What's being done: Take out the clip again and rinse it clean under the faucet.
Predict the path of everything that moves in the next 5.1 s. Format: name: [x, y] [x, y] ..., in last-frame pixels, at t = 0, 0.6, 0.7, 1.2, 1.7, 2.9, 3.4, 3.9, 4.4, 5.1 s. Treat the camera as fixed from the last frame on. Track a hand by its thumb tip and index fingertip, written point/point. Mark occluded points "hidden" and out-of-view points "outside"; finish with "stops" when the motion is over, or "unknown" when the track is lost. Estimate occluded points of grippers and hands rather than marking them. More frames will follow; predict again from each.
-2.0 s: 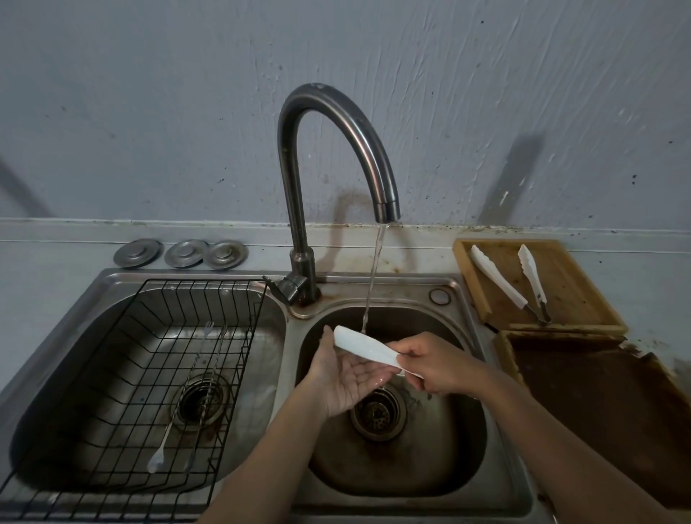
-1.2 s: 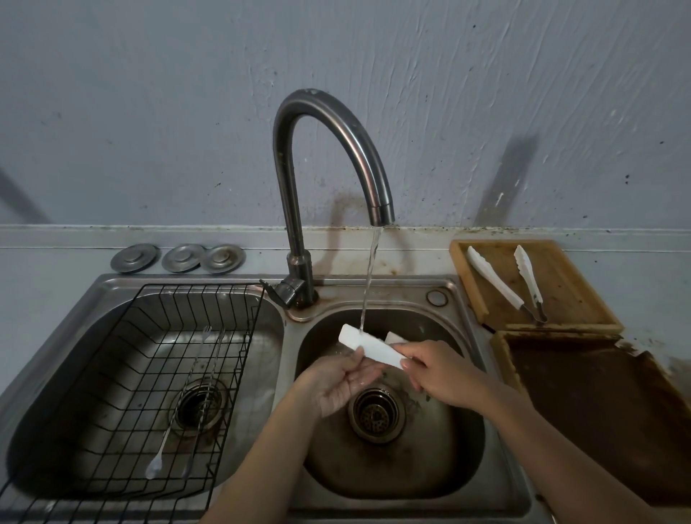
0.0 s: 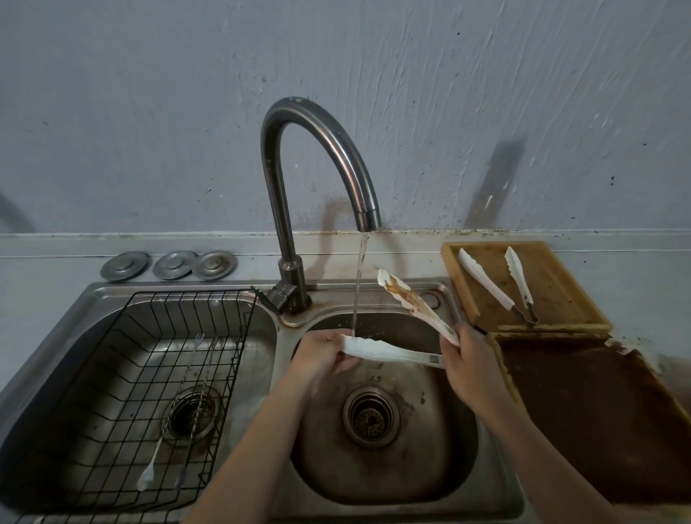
white plastic tongs: [416, 335] [405, 344] [404, 345] [404, 344] [366, 338] [376, 362] [400, 380] [401, 396] [401, 396] [401, 334]
left hand: [343, 338]/[356, 336] [339, 310]/[352, 307] [335, 309]/[351, 307] [350, 331]/[351, 308] [361, 350]/[372, 341] [359, 334]/[366, 349] [373, 353]/[379, 358] [352, 341]/[354, 341] [344, 329]/[354, 343] [328, 312]/[342, 318]
right hand: [438, 335]/[437, 339] [417, 354]/[414, 370] [415, 353]/[411, 369] [413, 351]/[414, 362] [361, 354]/[366, 365] [397, 381]/[393, 387] [429, 398]/[412, 394] [435, 395]/[417, 399] [432, 391]/[403, 399] [410, 374]/[397, 348]

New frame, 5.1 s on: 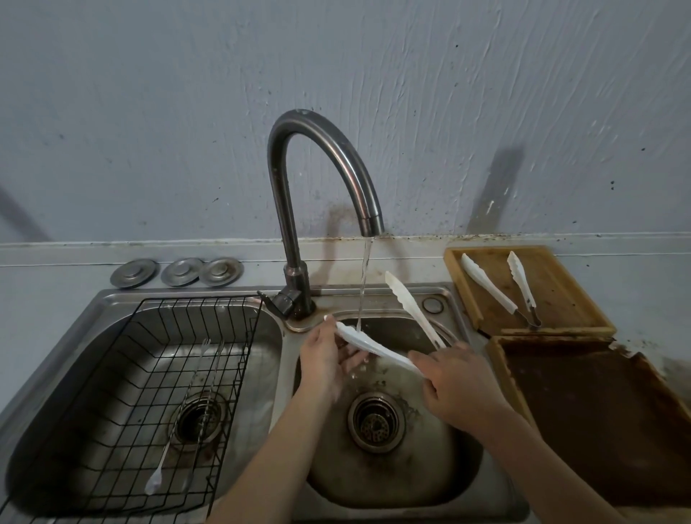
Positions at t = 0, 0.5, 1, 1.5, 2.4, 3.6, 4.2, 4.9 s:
white plastic tongs: [405, 337] [417, 332] [407, 322] [396, 344] [379, 353] [392, 363] [360, 340] [350, 354]
left hand: [334, 317]/[347, 322] [362, 326]/[354, 314] [337, 312]/[344, 310] [353, 325]/[346, 316] [358, 297]/[368, 294] [346, 315]/[368, 310] [343, 345]/[361, 343] [330, 362]/[340, 358]
right hand: [415, 377]/[401, 351] [446, 370]/[430, 357] [420, 371]/[421, 341] [410, 347]/[412, 375] [386, 349]/[382, 391] [400, 355]/[387, 392] [375, 304]/[371, 300] [347, 323]/[369, 312]

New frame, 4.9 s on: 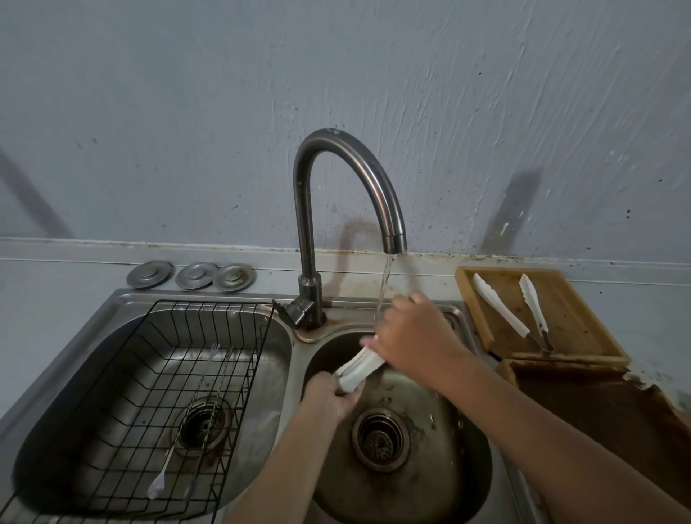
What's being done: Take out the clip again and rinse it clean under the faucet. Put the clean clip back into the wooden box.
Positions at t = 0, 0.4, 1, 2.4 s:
white plastic tongs: [361, 367] [354, 357] [375, 346] [429, 354]
left hand: [338, 374]/[349, 371] [284, 317]/[262, 314] [287, 305]/[290, 300] [335, 366]/[296, 332]
right hand: [361, 336]/[382, 326] [361, 346]/[358, 384] [388, 339]/[378, 381] [425, 358]/[454, 374]

